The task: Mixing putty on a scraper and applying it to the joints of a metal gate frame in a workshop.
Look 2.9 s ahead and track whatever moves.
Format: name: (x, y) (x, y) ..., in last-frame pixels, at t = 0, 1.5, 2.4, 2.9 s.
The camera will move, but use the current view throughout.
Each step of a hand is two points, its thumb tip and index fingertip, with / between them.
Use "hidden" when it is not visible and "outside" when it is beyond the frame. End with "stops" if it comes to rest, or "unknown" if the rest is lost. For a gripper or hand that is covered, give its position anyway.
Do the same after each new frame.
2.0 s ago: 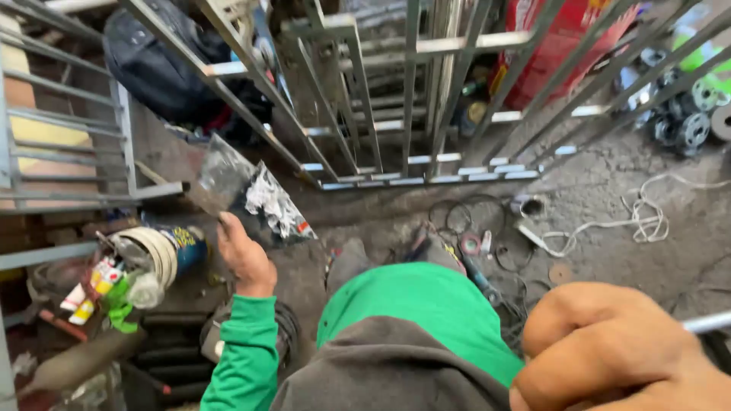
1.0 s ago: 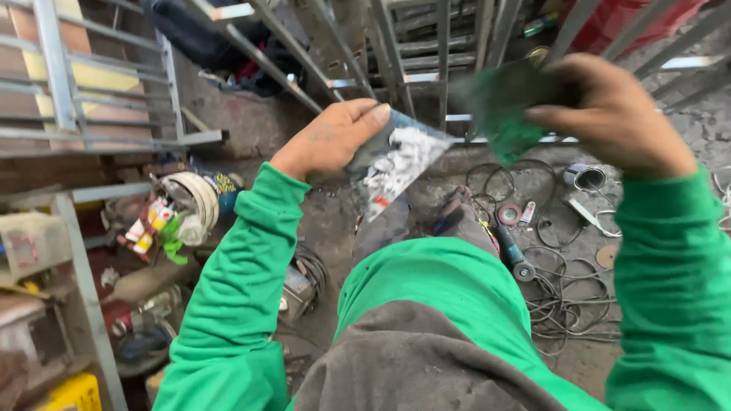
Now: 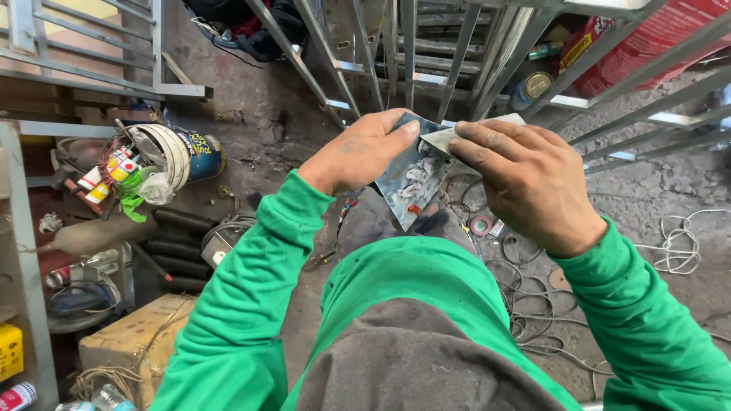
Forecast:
dark metal scraper with putty: (411, 171) (602, 27) (513, 213) (544, 209)
plain steel scraper blade: (471, 137) (513, 199) (571, 279) (616, 377)
left hand: (417, 124)/(412, 146) outside (516, 192)/(538, 185) (542, 178)/(570, 159)
right hand: (491, 162)/(452, 141) (507, 219)/(499, 196) (514, 306)/(531, 275) outside/(563, 351)

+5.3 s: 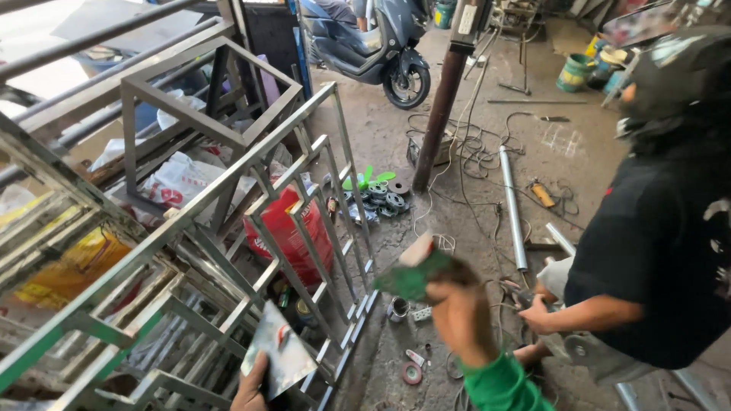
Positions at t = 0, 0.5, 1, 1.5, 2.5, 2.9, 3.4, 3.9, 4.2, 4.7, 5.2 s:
dark metal scraper with putty: (278, 354) (347, 364) (300, 365) (287, 362) (285, 356) (281, 366) (272, 367) (260, 363) (266, 369) outside (296, 352)
plain steel scraper blade: (411, 272) (368, 324) (398, 326) (397, 342) (398, 345) (422, 277) (478, 177) (461, 343) (443, 333) (368, 327) (360, 285)
left hand: (274, 349)/(284, 335) (332, 357)/(335, 335) (281, 361)/(284, 342) (267, 360)/(269, 342) (267, 352)/(268, 339) (258, 361)/(261, 345) (248, 367)/(250, 352) (238, 366)/(240, 353) (243, 374)/(244, 354) outside (281, 356)/(265, 348)
right hand: (431, 287)/(429, 259) (387, 366)/(367, 350) (428, 345)/(400, 323) (431, 359)/(402, 335) (433, 360)/(404, 340) (439, 286)/(417, 267) (496, 188)/(488, 180) (473, 350)/(468, 327) (455, 346)/(443, 315) (388, 335)/(362, 316) (386, 279)/(358, 285)

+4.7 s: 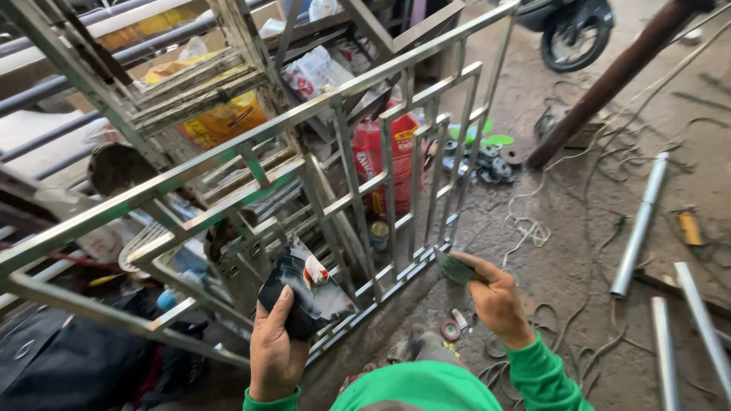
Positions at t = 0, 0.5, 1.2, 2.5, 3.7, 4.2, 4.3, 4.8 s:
dark metal scraper with putty: (305, 288) (392, 257) (438, 242) (367, 227) (421, 256) (400, 242) (406, 236) (406, 237)
plain steel scraper blade: (456, 268) (475, 224) (493, 209) (455, 226) (445, 226) (444, 206) (435, 205) (442, 193)
left hand: (286, 289)/(284, 273) (380, 254)/(367, 241) (426, 237)/(416, 231) (357, 226)/(343, 222) (409, 251)/(398, 247) (395, 243)/(376, 239) (400, 238)/(383, 231) (402, 236)/(383, 229)
right hand: (472, 284)/(454, 256) (503, 231)/(475, 224) (505, 214)/(492, 229) (471, 224)/(453, 230) (462, 246)/(446, 252) (470, 207)/(456, 209) (457, 217)/(444, 220) (469, 213)/(444, 222)

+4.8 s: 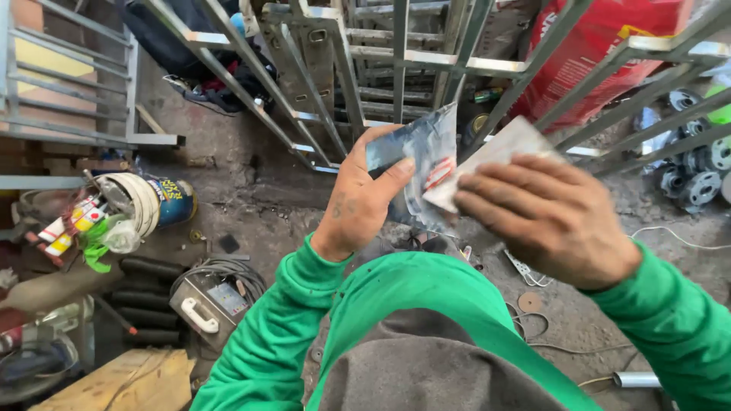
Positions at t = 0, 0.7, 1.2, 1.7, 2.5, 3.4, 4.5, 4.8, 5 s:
dark metal scraper with putty: (416, 167) (392, 153) (347, 116) (352, 89) (336, 114) (330, 112) (400, 67) (395, 27) (415, 87)
plain steel scraper blade: (497, 163) (468, 140) (391, 122) (397, 170) (409, 107) (407, 91) (449, 100) (530, 64) (514, 34)
left hand: (409, 163)/(405, 134) (377, 137)/(379, 113) (340, 120)/(356, 93) (338, 75)/(339, 51) (328, 103)/(340, 79) (316, 84)/(334, 60) (391, 59)/(405, 38) (374, 25)/outside (406, 78)/(401, 56)
right hand: (494, 220)/(459, 197) (466, 181)/(440, 167) (368, 152)/(347, 142) (403, 196)/(378, 174) (389, 140)/(367, 124) (382, 133)/(358, 111) (441, 149)/(404, 118) (551, 95)/(510, 93) (532, 101)/(499, 71)

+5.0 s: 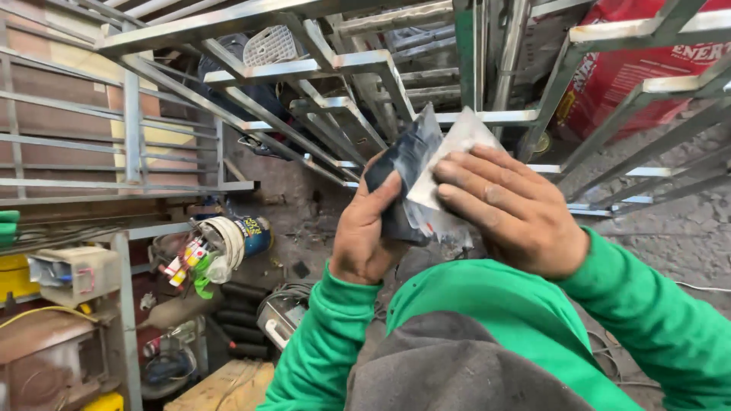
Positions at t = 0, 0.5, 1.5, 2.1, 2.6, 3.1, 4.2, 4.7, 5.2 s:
dark metal scraper with putty: (404, 177) (418, 172) (422, 189) (397, 129) (508, 181) (559, 234) (565, 223) (541, 203) (541, 156)
plain steel scraper blade: (455, 160) (511, 137) (509, 134) (551, 207) (647, 173) (665, 245) (627, 135) (595, 109) (588, 17)
left hand: (393, 173)/(390, 151) (406, 169)/(405, 144) (409, 192)/(413, 161) (387, 162)/(374, 118) (495, 166)/(496, 135) (579, 212)/(596, 180) (571, 183)/(580, 187) (536, 166)/(551, 153) (537, 105)/(546, 89)
right hand: (477, 216)/(448, 189) (501, 201)/(477, 186) (522, 166)/(478, 169) (561, 243)/(530, 227) (658, 217)/(616, 185) (661, 190)/(664, 153) (632, 260)/(616, 218) (619, 304)/(609, 259) outside

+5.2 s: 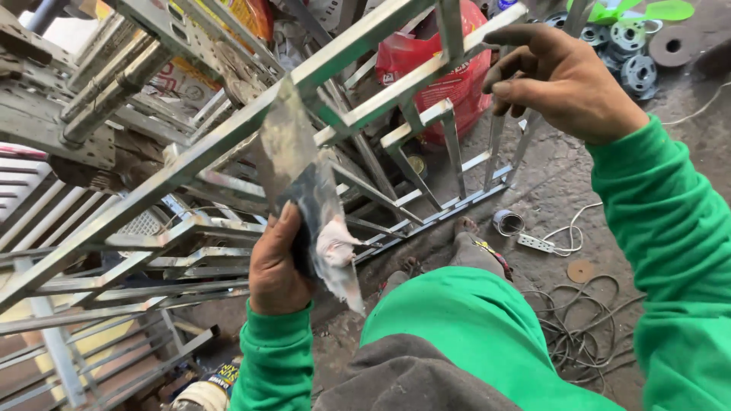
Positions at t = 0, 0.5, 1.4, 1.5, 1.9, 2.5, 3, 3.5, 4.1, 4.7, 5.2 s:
dark metal scraper with putty: (324, 234) (315, 208) (269, 234) (261, 241) (248, 267) (237, 279) (259, 289) (301, 281) (283, 285) (301, 287) (313, 292)
plain steel scraper blade: (286, 143) (253, 114) (192, 163) (184, 176) (172, 219) (166, 237) (207, 232) (268, 210) (227, 231) (236, 238) (246, 241)
left hand: (292, 208)/(299, 191) (276, 186)/(285, 166) (224, 222)/(236, 197) (216, 234)/(225, 205) (206, 268)/(203, 244) (198, 284)/(193, 260) (227, 276)/(241, 256) (274, 262)/(284, 247) (251, 278)/(248, 253) (269, 287)/(267, 263) (280, 291)/(283, 266)
right hand: (495, 97)/(484, 46) (478, 78)/(462, 51) (482, 95)/(467, 34) (489, 94)/(476, 46) (469, 63)/(450, 37) (474, 72)/(452, 32) (375, 247)/(347, 204) (326, 319)/(282, 286) (452, 163)/(438, 124) (446, 149)/(422, 103) (457, 156)/(427, 113)

